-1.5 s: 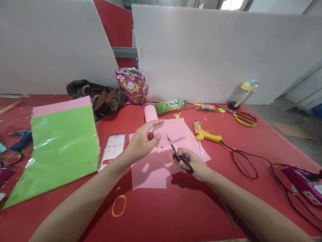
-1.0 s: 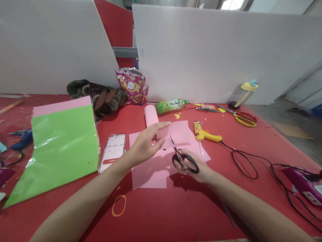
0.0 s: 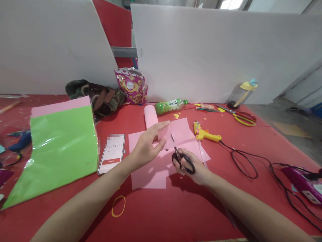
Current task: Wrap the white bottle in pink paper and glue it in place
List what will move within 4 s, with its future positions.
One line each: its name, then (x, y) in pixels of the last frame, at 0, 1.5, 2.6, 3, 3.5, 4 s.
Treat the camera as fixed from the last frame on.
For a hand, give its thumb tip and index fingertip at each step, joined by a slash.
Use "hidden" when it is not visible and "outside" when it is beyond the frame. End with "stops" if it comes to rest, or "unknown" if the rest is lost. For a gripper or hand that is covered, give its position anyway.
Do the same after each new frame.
square pink paper with cutout: (176, 133) (173, 138) (171, 138) (171, 137) (169, 139) (170, 140)
left hand: (163, 139)/(169, 123) (161, 136)/(161, 137) (163, 140)/(160, 145) (167, 144)/(161, 150) (166, 138)/(167, 143) (165, 138)/(161, 148)
right hand: (182, 159)/(182, 161) (174, 165)/(181, 162) (180, 162)/(182, 161) stops

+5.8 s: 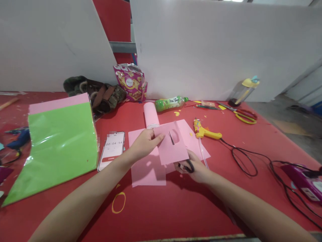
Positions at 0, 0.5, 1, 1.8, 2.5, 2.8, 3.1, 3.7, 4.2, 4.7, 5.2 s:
black-handled scissors: (185, 164) (185, 166) (185, 168) (184, 168) (185, 167) (180, 148) (181, 146) (178, 149) (178, 149) (181, 147) (184, 146)
square pink paper with cutout: (171, 143) (172, 145) (174, 147) (175, 148) (175, 149) (161, 157) (151, 162) (152, 163) (152, 164) hidden hidden
rectangular pink paper sheet: (149, 173) (149, 173) (149, 173) (149, 173) (149, 173) (149, 173) (149, 173) (149, 173) (149, 173) (144, 184) (141, 180)
right hand: (177, 162)/(178, 158) (177, 164)/(181, 161) (177, 157)/(179, 163) (177, 156)/(178, 161) (178, 158)/(180, 159) (178, 155)/(185, 154) (178, 152)/(186, 153) (175, 151)/(184, 153) (174, 153)/(184, 154) (180, 152)/(185, 145) (178, 150)/(186, 143)

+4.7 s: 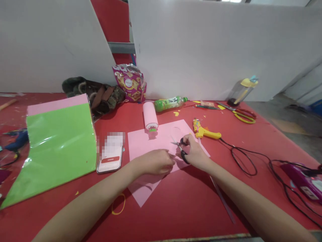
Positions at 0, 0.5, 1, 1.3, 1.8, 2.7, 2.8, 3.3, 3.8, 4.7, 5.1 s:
black-handled scissors: (181, 147) (183, 146) (184, 146) (184, 146) (185, 147) (185, 147) (185, 148) (185, 147) (180, 153) stops
small pink paper piece: hidden hidden hidden hidden (185, 168) (174, 152) (174, 152) (174, 146) (171, 141) (172, 145) (171, 146)
rectangular pink paper sheet: (143, 184) (141, 181) (138, 176) (138, 176) (141, 176) (145, 183) stops
left hand: (171, 166)/(167, 172) (179, 169)/(176, 161) (175, 169)/(177, 166) (174, 169)/(175, 167) (177, 170)/(182, 170) (166, 146)/(172, 150) (168, 147)/(174, 151) (171, 146)/(173, 145) (167, 138)/(164, 129) (169, 137)/(166, 143) (169, 139)/(165, 144)
right hand: (180, 152)/(185, 145) (178, 150)/(185, 143) (179, 149)/(186, 143) (178, 149)/(186, 144) (178, 149)/(186, 144) (176, 154)/(185, 145) (176, 155)/(185, 146) (176, 152)/(185, 147) (176, 164)/(179, 153) (177, 159)/(181, 156) (176, 159)/(180, 155)

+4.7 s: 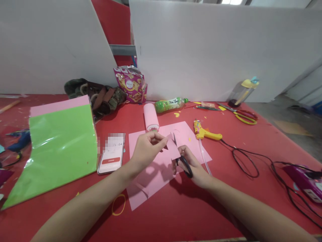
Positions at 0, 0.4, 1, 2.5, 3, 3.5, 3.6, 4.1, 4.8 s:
small pink paper piece: (172, 147) (172, 147) (172, 148) (164, 145) (166, 146) (166, 145) (166, 145) (164, 141) (162, 140)
left hand: (169, 139)/(166, 144) (170, 140)/(166, 145) (170, 140)/(166, 146) (166, 137)/(164, 139) (170, 140)/(167, 144) (170, 141)/(166, 146) (169, 141)/(165, 146) (167, 140)/(162, 138) (166, 139)/(161, 139)

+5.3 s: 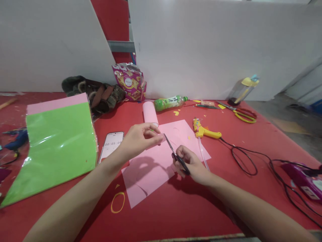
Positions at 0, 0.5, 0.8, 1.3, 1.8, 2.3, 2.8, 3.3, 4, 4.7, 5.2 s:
black-handled scissors: (176, 156) (177, 153) (176, 154) (179, 154) (188, 147) (178, 155) (176, 157) stops
small pink paper piece: (161, 138) (161, 139) (162, 141) (171, 159) (171, 144) (165, 133) (164, 135) stops
left hand: (165, 137)/(160, 137) (164, 138)/(160, 138) (166, 139)/(162, 140) (175, 161)/(170, 153) (178, 149)/(175, 151) (168, 139)/(163, 142) stops
right hand: (174, 162)/(181, 158) (181, 157)/(179, 154) (176, 159)/(179, 155) (171, 163)/(182, 151) (179, 149)/(190, 146) (174, 160)/(180, 155) (174, 163)/(178, 159) (176, 164)/(178, 159) (175, 162)/(179, 158) (176, 161)/(179, 158) (172, 162)/(180, 157)

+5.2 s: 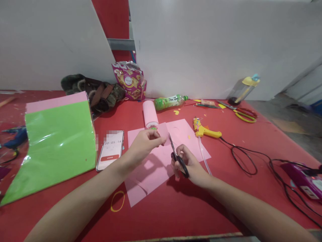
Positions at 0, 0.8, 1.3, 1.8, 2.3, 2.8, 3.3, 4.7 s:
small pink paper piece: (164, 134) (163, 135) (163, 135) (166, 141) (168, 144) stops
left hand: (166, 138)/(163, 143) (166, 139)/(163, 142) (162, 133)/(160, 139) (165, 138)/(163, 144) (166, 141)/(163, 146) (166, 141)/(163, 147) stops

